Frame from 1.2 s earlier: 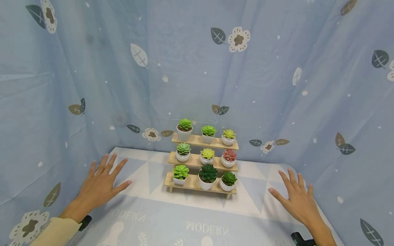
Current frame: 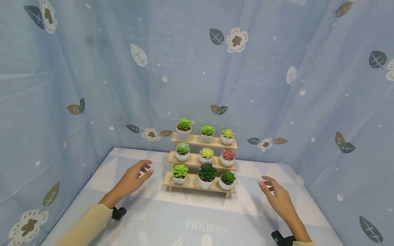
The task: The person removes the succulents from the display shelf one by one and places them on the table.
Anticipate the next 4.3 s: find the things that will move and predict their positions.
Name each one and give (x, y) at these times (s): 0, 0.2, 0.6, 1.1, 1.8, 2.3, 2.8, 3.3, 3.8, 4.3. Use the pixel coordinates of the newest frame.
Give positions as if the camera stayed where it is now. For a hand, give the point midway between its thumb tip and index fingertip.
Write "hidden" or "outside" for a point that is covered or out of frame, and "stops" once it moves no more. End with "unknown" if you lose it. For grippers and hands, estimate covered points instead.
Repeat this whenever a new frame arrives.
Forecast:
left hand: (151, 166) (154, 163) (161, 160) (168, 158) (169, 154) stops
right hand: (260, 179) (257, 180) (250, 179) (244, 178) (238, 177) (233, 176) (228, 177) (225, 178) stops

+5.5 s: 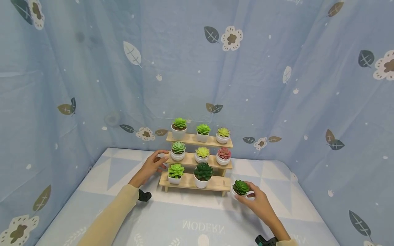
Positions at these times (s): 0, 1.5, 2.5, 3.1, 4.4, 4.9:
small green succulent in round white pot: (240, 189) (255, 201) (260, 203) stops
right hand: (236, 188) (252, 201) (258, 202) (262, 196) (234, 175) (222, 174)

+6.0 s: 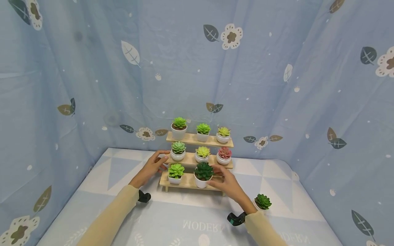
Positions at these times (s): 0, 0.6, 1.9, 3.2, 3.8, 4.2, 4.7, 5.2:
large dark green succulent in white pot: (203, 174) (203, 174) (205, 176) (221, 185) (233, 191) (237, 196) (239, 198) (239, 199)
right hand: (206, 173) (203, 173) (204, 174) (221, 182) (232, 188) (237, 193) (238, 196) (237, 198)

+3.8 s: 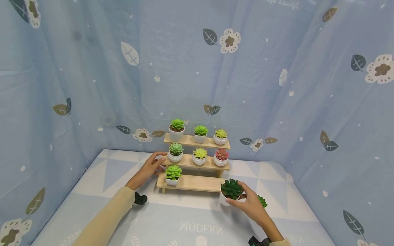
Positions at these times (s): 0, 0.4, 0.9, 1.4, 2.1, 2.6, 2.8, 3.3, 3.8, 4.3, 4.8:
large dark green succulent in white pot: (230, 192) (234, 196) (237, 199) stops
right hand: (229, 189) (234, 194) (235, 197) (234, 199) (233, 200) (234, 196) (236, 192) (231, 183) (219, 179) (217, 176) (206, 175)

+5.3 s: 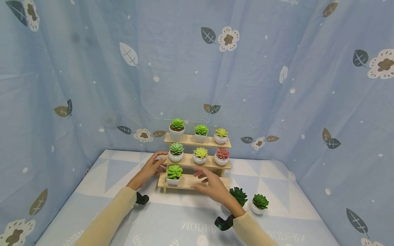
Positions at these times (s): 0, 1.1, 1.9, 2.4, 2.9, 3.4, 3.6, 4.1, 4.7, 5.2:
light green succulent in square white pot: (174, 174) (174, 174) (174, 174) (176, 175) (181, 178) (188, 184) (190, 186) (193, 190) (199, 192) (200, 194)
right hand: (191, 176) (177, 174) (173, 174) (175, 175) (180, 179) (187, 183) (189, 186) (192, 191) (198, 191) (199, 194)

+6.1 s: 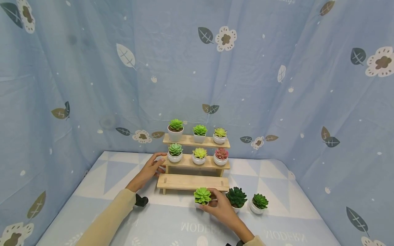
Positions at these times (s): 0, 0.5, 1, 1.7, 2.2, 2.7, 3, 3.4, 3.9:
right hand: (200, 198) (201, 200) (204, 199) (205, 199) (207, 191) (213, 173) (215, 167) (221, 161) (221, 157)

